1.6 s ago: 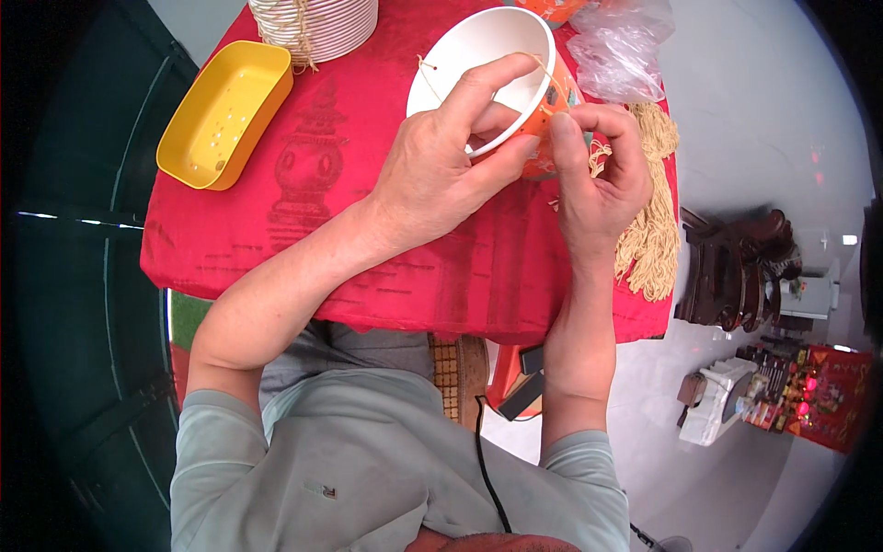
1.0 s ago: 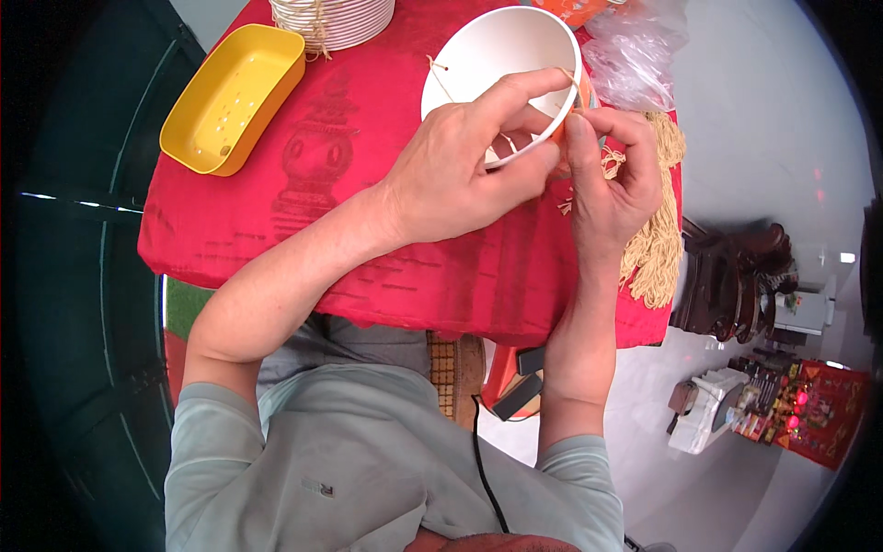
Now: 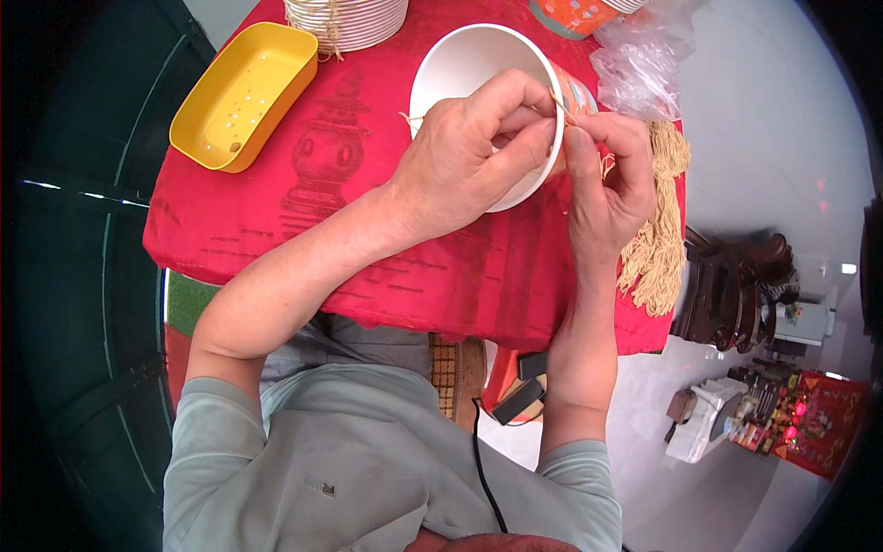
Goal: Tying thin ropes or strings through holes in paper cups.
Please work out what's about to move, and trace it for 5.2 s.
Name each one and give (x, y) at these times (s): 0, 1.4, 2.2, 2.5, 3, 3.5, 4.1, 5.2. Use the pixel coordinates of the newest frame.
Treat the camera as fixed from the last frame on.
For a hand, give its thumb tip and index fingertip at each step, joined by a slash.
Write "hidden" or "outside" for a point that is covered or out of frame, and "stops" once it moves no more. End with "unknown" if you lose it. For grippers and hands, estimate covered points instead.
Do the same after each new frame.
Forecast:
orange paper cup with white interior: (502, 105) (494, 126) (483, 134) (475, 116) (482, 106) (444, 118) (454, 105) (432, 137)
thin tan string: (559, 103) (566, 125) (600, 124) (597, 122) (546, 154) (558, 108) (547, 111) (466, 215)
left hand: (549, 133)/(543, 117) (535, 147)/(545, 126) (535, 135)/(560, 105) (537, 114)/(543, 95) (556, 100)/(562, 93) (547, 103)/(521, 104) (555, 88)/(546, 94) (254, 420)/(240, 402)
right hand: (562, 129)/(575, 123) (555, 138)/(579, 114) (573, 129)/(593, 128) (574, 121)/(586, 120) (581, 104)/(581, 104) (559, 92)/(554, 84) (565, 84)/(564, 72) (560, 85)/(520, 74)

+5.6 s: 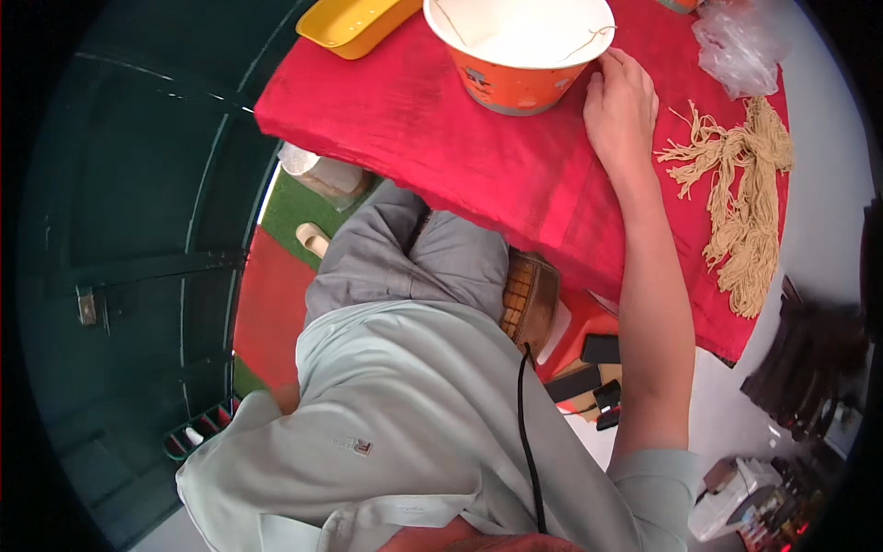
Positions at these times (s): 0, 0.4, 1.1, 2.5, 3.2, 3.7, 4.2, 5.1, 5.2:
orange paper cup with white interior: (519, 44) (519, 44) (519, 44) (545, 45) (544, 51) (562, 58) (570, 64) stops
thin tan string: (524, 58) (524, 58) hidden (556, 52) (542, 57) (555, 42) (565, 47) (655, 39) (655, 31)
left hand: (333, 334)/(332, 315) (340, 315)/(343, 301) (340, 225)/(348, 238) (604, 39)/(602, 48) (613, 46)/(612, 53) (637, 42)/(631, 52) (651, 34)/(639, 49) (652, 44)/(642, 53) (648, 35)/(642, 37)
right hand: (598, 75)/(600, 51) (591, 91)/(604, 67) (642, 52)/(643, 33) (626, 49)/(636, 45) (631, 49)/(634, 52) (657, 54)/(659, 47) (671, 70)/(677, 63) (670, 61)/(671, 59) (667, 60)/(666, 57)

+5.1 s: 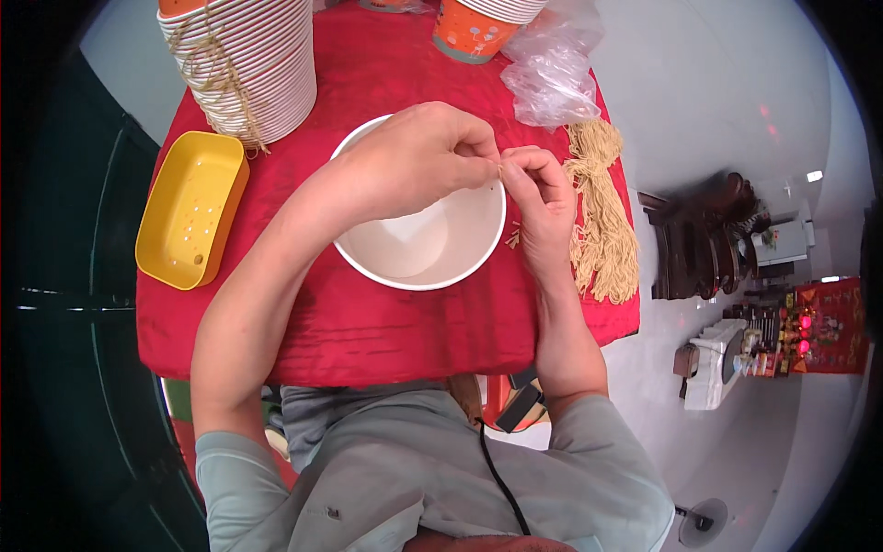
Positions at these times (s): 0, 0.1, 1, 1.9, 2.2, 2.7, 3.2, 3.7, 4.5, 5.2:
thin tan string: (497, 168) (495, 160) (495, 166) (420, 215) (419, 214) (422, 209) (422, 207) (420, 205) (496, 163) (496, 166)
left hand: (492, 170)/(480, 175) (487, 164)/(477, 158) (488, 160)/(483, 150) (479, 164)/(469, 176) (493, 163)/(481, 177) (494, 168)/(484, 180) (492, 162)/(483, 177) (493, 164)/(484, 177) (484, 158)/(470, 169) (482, 135)/(473, 148)
right hand: (506, 166)/(506, 161) (503, 166)/(501, 160) (504, 162)/(490, 162) (514, 167)/(500, 170) (496, 177)/(497, 178) (496, 182)/(505, 177) (500, 174)/(504, 170) (498, 179)/(505, 169) (514, 167)/(510, 167) (519, 160)/(503, 172)

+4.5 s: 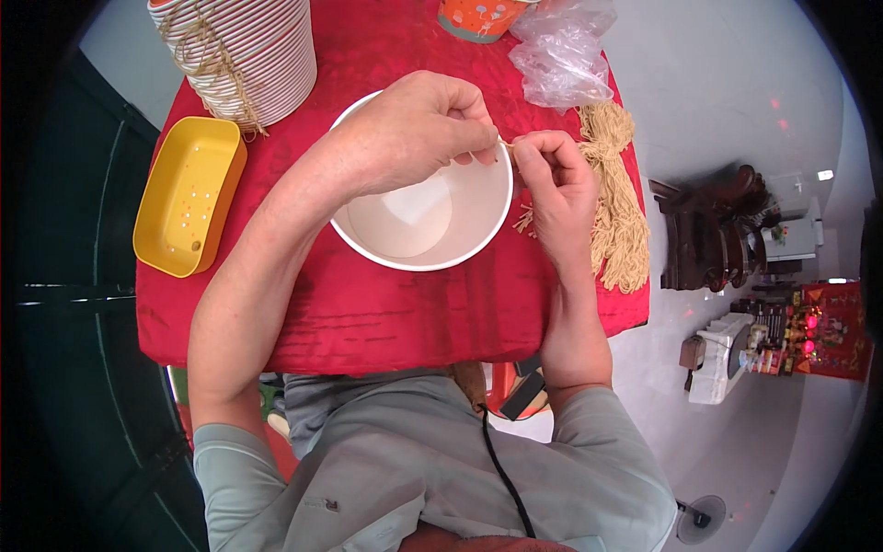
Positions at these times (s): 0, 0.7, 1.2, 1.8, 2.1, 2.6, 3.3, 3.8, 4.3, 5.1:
orange paper cup with white interior: (419, 185) (415, 179) (455, 81) (382, 101) (387, 105) (382, 113) (399, 93) (418, 97) (427, 128) (445, 136)
thin tan string: (502, 142) (502, 145) (466, 143) (438, 164) (438, 170) (435, 174) (421, 173) (437, 174) (391, 116) (422, 115)
left hand: (490, 137)/(475, 149) (487, 112)/(477, 127) (445, 135)/(442, 144) (425, 172)/(417, 157) (417, 179)/(409, 171) (417, 174)/(420, 183) (408, 180)/(408, 182) (420, 181)/(427, 183) (404, 196)/(414, 201) (422, 194)/(418, 192)
right hand: (521, 147)/(517, 147) (527, 141)/(510, 153) (481, 164)/(483, 159) (451, 173)/(452, 171) (458, 167)/(456, 166) (443, 191)/(451, 183) (433, 187)/(432, 180) (449, 177)/(456, 169) (445, 191)/(462, 182) (435, 185)/(452, 184)

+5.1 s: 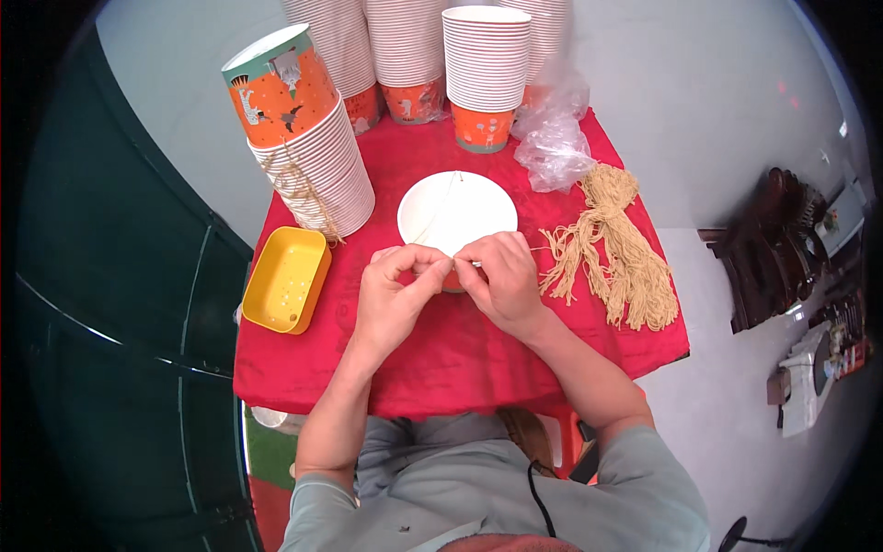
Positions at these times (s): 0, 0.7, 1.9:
orange paper cup with white interior: (457, 228) (464, 232) (468, 242)
thin tan string: (439, 217) (448, 227) (452, 241)
right hand: (459, 263)/(467, 259) (457, 254)/(467, 251) (469, 248)/(468, 237)

